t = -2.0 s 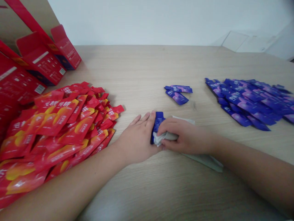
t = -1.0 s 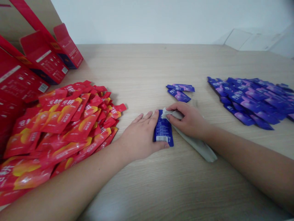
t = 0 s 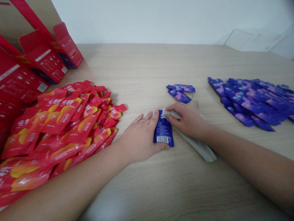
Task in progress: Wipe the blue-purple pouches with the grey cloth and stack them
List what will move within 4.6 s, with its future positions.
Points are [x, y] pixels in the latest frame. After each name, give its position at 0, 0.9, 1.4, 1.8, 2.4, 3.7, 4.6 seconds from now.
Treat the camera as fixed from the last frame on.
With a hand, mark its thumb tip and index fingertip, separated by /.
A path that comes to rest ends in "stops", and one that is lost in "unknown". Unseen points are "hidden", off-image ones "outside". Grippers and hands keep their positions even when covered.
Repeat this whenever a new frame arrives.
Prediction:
grey cloth: [192, 141] [192, 143] [196, 156] [191, 139] [191, 134] [187, 132] [187, 132]
blue-purple pouch: [164, 130] [163, 130] [161, 124] [163, 129] [153, 118] hidden hidden
blue-purple pouch: [180, 96] [180, 96] [180, 96] [180, 96] [180, 96] [180, 98] [163, 136]
blue-purple pouch: [183, 88] [183, 88] [183, 88] [183, 88] [183, 88] [183, 88] [176, 97]
left hand: [169, 146]/[159, 113] [168, 147]/[159, 113] [167, 147]/[160, 113] [168, 146]/[158, 112] [159, 136]/[153, 128] [193, 90]/[183, 77] [156, 138]/[175, 130]
right hand: [167, 116]/[164, 112] [165, 121]/[161, 119] [166, 144]/[162, 143] [165, 117]/[162, 115] [170, 112]/[168, 109] [253, 83]/[254, 87] [180, 101]/[177, 98]

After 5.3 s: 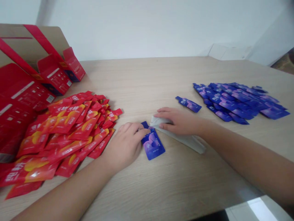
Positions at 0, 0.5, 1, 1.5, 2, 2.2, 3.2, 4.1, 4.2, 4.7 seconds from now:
grey cloth: [180, 138] [177, 147] [172, 129] [154, 158] [158, 135] [181, 153] [181, 144] [183, 153] [183, 153] [169, 128]
blue-purple pouch: [152, 143] [152, 142] [148, 141] [149, 136] [150, 140] [150, 137] [149, 138] [150, 143] [149, 142] [148, 135]
left hand: [143, 141]/[153, 133] [155, 160]/[144, 119] [152, 160]/[146, 118] [155, 161]/[150, 123] [150, 151]/[147, 120] [156, 154]/[147, 120] [144, 152]/[149, 119] [146, 156]/[152, 121] [145, 156]/[151, 121] [152, 155]/[150, 120]
right hand: [161, 124]/[155, 116] [158, 130]/[150, 124] [150, 147]/[146, 139] [153, 158]/[150, 156] [155, 137]/[148, 135] [153, 134]/[150, 134] [157, 125]/[154, 121] [154, 134]/[150, 134] [153, 136]/[149, 136] [149, 145]/[145, 144]

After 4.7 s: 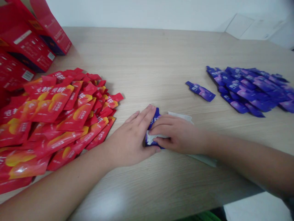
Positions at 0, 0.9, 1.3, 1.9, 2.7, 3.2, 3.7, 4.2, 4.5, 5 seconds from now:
grey cloth: [177, 118] [192, 159] [191, 154] [187, 147] [190, 146] [191, 151] [191, 145] [168, 143] [191, 147] [168, 145]
blue-purple pouch: [154, 126] [155, 124] [155, 121] [155, 125] [160, 132] [158, 127] [158, 131] [155, 129] [157, 136] [156, 128]
left hand: [158, 147]/[158, 109] [159, 149]/[158, 109] [156, 143]/[158, 111] [160, 144]/[155, 111] [159, 149]/[160, 114] [154, 146]/[158, 110] [160, 153]/[156, 111] [158, 155]/[158, 114] [160, 155]/[156, 113] [159, 154]/[156, 111]
right hand: [156, 138]/[151, 136] [158, 147]/[154, 147] [157, 137]/[154, 137] [158, 125]/[153, 120] [160, 128]/[155, 126] [163, 138]/[158, 135] [160, 129]/[156, 126] [160, 148]/[155, 146] [159, 128]/[156, 126] [158, 151]/[155, 148]

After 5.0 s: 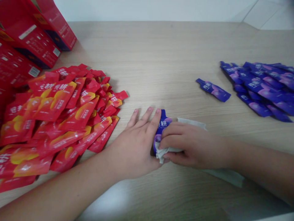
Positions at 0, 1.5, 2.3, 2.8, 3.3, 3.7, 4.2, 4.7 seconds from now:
grey cloth: [177, 150] [200, 140] [198, 147] [202, 166] [201, 156] [199, 161] [201, 152] [200, 156]
blue-purple pouch: [163, 130] [165, 141] [163, 138] [160, 134] [163, 139] stops
left hand: [165, 158]/[164, 111] [175, 177]/[168, 135] [167, 163]/[161, 114] [165, 160]/[163, 116] [163, 159]/[163, 117] [164, 159]/[164, 118] [164, 159]/[161, 115] [163, 159]/[161, 115]
right hand: [165, 156]/[161, 153] [176, 105]/[178, 103] [163, 123]/[161, 121] [162, 148]/[159, 146] [167, 135]/[164, 130] [161, 142]/[160, 143] [168, 133]/[164, 128] [163, 136]/[161, 135]

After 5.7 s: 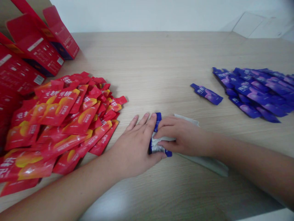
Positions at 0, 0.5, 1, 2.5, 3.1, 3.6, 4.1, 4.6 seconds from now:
grey cloth: [195, 159] [193, 147] [197, 163] [195, 152] [194, 149] [195, 158] [193, 146] [195, 159]
right hand: [159, 143]/[155, 142] [163, 122]/[161, 117] [160, 149]/[158, 149] [161, 131]/[157, 129] [163, 128]/[159, 124] [160, 141]/[158, 140] [165, 120]/[161, 115] [160, 140]/[158, 140]

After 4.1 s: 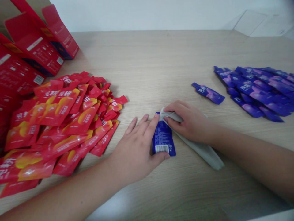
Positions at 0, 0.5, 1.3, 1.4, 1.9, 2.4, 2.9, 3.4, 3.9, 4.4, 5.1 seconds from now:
grey cloth: [195, 146] [197, 160] [203, 150] [203, 151] [202, 150] [199, 147] [197, 152] [203, 163] [198, 154] [199, 161] [199, 167]
blue-purple pouch: [163, 138] [161, 136] [163, 137] [163, 137] [163, 138] [163, 138] [163, 137] [161, 135] [164, 137] [162, 136] [160, 132]
left hand: [168, 155]/[158, 118] [167, 155]/[159, 118] [168, 155]/[158, 119] [167, 155]/[159, 119] [167, 154]/[159, 119] [167, 154]/[158, 118] [167, 155]/[155, 114] [168, 155]/[157, 115] [168, 158]/[157, 115] [167, 159]/[158, 116] [158, 156]/[156, 113]
right hand: [166, 120]/[162, 115] [161, 141]/[159, 140] [169, 138]/[157, 122] [169, 138]/[157, 122] [164, 137]/[156, 121] [171, 135]/[160, 115] [172, 130]/[164, 125] [163, 139]/[159, 138] [167, 132]/[162, 131] [163, 139]/[163, 143] [167, 157]/[164, 159]

